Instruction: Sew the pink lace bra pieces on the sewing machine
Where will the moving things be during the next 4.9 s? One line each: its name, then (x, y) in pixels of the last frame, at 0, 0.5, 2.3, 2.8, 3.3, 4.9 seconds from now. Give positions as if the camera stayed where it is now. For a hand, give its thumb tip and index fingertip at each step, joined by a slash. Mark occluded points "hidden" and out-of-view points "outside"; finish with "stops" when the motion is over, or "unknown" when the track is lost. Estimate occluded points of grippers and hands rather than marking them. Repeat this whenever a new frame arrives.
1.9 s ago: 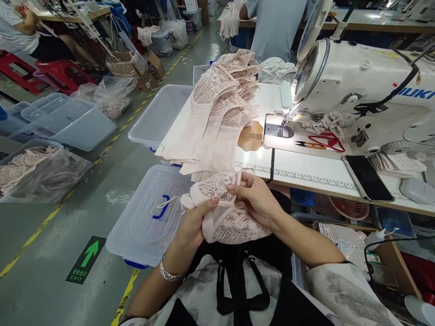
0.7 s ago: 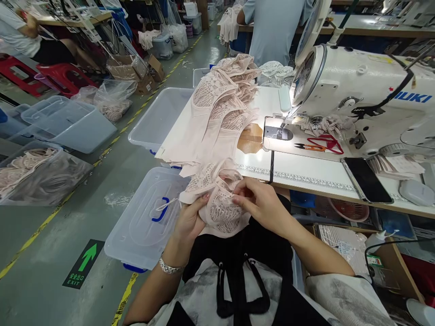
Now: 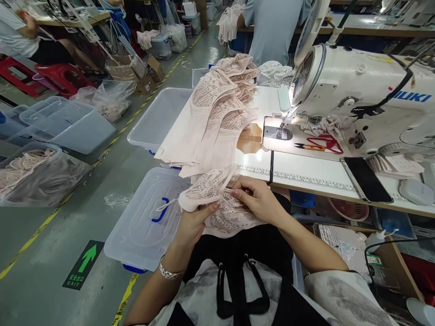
pink lace bra: (219, 201) (221, 202) (213, 213) (218, 214) (214, 215) (215, 207)
bunch of pink lace bras: (214, 125) (214, 125) (214, 125) (214, 125) (214, 125) (216, 140)
left hand: (222, 200)/(214, 181) (223, 204)/(214, 185) (171, 224)/(178, 217) (188, 223)/(190, 224) (165, 149)/(167, 146) (216, 118)/(200, 106)
right hand: (229, 189)/(235, 199) (228, 195)/(232, 196) (250, 211)/(261, 216) (257, 214)/(261, 217) (243, 220)/(236, 212) (222, 126)/(228, 115)

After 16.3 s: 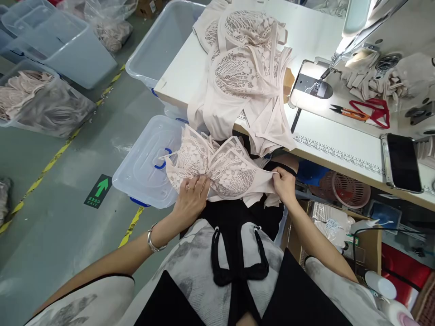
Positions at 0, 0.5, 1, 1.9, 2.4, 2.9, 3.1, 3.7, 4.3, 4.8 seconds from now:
pink lace bra: (217, 170) (219, 168) (216, 173) (227, 176) (222, 172) (223, 177) (219, 176) (209, 171) (208, 179) (207, 182)
left hand: (203, 194)/(212, 178) (218, 188)/(221, 178) (202, 181)/(205, 164) (221, 190)/(222, 176) (204, 191)/(212, 170) (208, 197)/(210, 177) (207, 196)/(205, 180) (179, 179)/(193, 164) (204, 188)/(197, 176) (202, 189)/(188, 184)
right hand: (273, 174)/(267, 177) (261, 173)/(256, 167) (237, 185)/(238, 170) (246, 187)/(245, 174) (240, 186)/(239, 165) (240, 184)/(235, 169) (236, 185)/(225, 159) (222, 186)/(225, 165) (225, 189)/(220, 171) (223, 195)/(229, 175)

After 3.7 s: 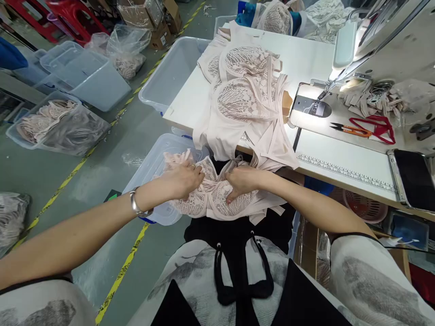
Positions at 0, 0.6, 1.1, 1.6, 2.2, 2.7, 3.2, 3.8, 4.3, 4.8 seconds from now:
pink lace bra: (214, 192) (213, 199) (212, 203) (216, 200) (217, 190) (204, 204) (204, 204) hidden hidden hidden
pink lace bra: (238, 107) (238, 107) (238, 107) (238, 107) (238, 108) (216, 135) (137, 158) (215, 188) (210, 194) (209, 197)
pink lace bra: hidden hidden hidden hidden hidden (239, 81) (239, 81) (239, 81) (239, 81) (243, 100)
left hand: (185, 199)/(198, 184) (210, 208)/(202, 195) (208, 209)/(194, 204) (220, 219)/(221, 188) (214, 213)/(219, 186) (196, 80)/(220, 93) (37, 146)/(50, 120) (178, 193)/(175, 193) (193, 142)/(191, 133) (206, 123)/(212, 131)
right hand: (227, 206)/(229, 183) (230, 208)/(225, 189) (229, 215)/(234, 192) (233, 193)/(229, 177) (245, 96)/(252, 90) (206, 108)/(227, 119) (249, 163)/(241, 164) (260, 177)/(264, 187) (234, 171)/(236, 174) (231, 103)/(226, 113)

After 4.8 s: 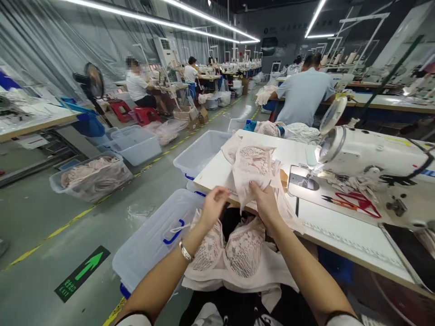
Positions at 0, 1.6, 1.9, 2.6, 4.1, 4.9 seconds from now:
pink lace bra: (253, 174) (230, 252) (228, 251) (228, 251) hidden hidden
bunch of pink lace bras: hidden (256, 171) (256, 171) (258, 171) (221, 248) (230, 239)
left hand: (230, 190)/(232, 194) (213, 234)/(216, 227) (222, 190)/(223, 190) (252, 179)/(246, 169) (181, 262)/(177, 259) (227, 262)/(233, 240)
right hand: (247, 178)/(242, 182) (255, 226)/(250, 224) (272, 215)/(274, 218) (266, 172)/(269, 165) (274, 256)/(278, 260) (343, 219)/(341, 220)

